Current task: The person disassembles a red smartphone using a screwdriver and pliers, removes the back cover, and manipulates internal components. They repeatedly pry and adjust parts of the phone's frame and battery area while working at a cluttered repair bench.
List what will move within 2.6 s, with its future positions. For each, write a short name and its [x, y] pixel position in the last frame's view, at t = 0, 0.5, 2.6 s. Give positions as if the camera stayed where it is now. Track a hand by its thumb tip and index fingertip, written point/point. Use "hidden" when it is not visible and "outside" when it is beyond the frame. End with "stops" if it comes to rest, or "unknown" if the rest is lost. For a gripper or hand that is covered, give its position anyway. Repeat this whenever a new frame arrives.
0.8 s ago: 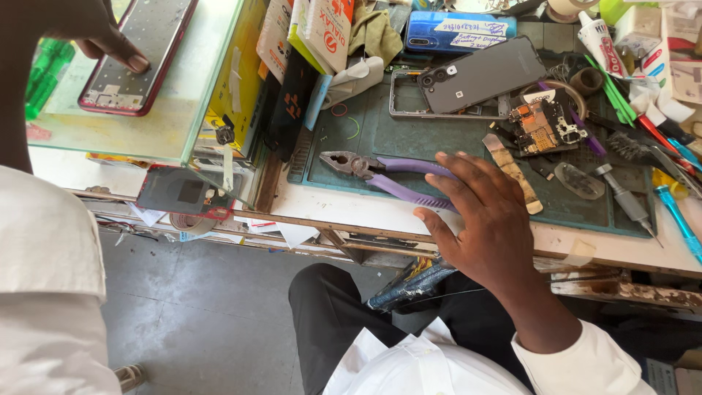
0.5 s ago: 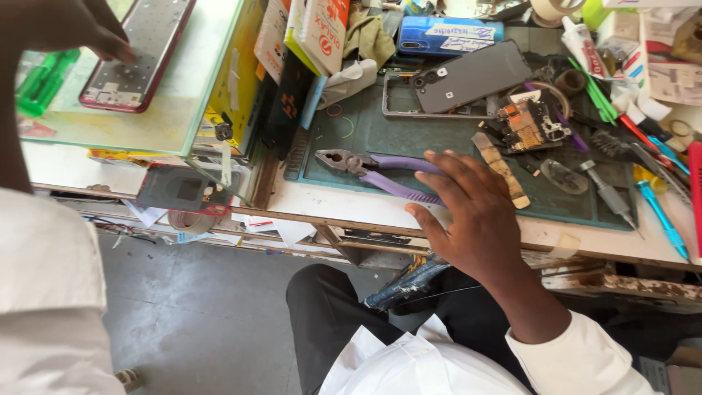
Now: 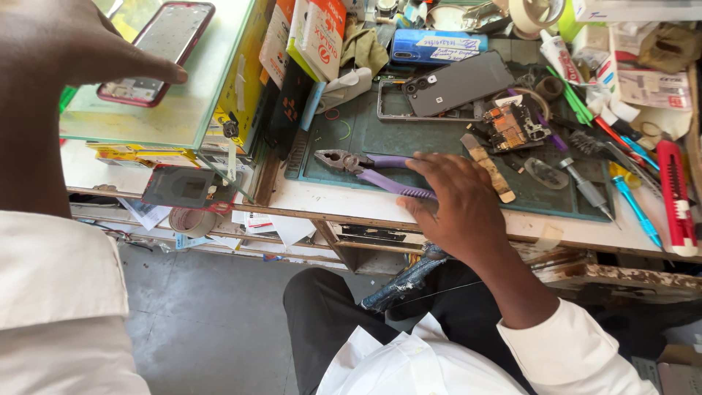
red smartphone frame: [157, 53] [228, 40] [394, 161]
purple-handled pliers: [384, 171] [460, 142] [587, 207]
green plastic tool: [67, 97] hidden [138, 84]
left hand: [187, 87]/[120, 64] [188, 25]/[209, 60] [135, 53]/[133, 34]
right hand: [401, 203]/[412, 161] [490, 180]/[488, 155] [629, 266]/[565, 217]

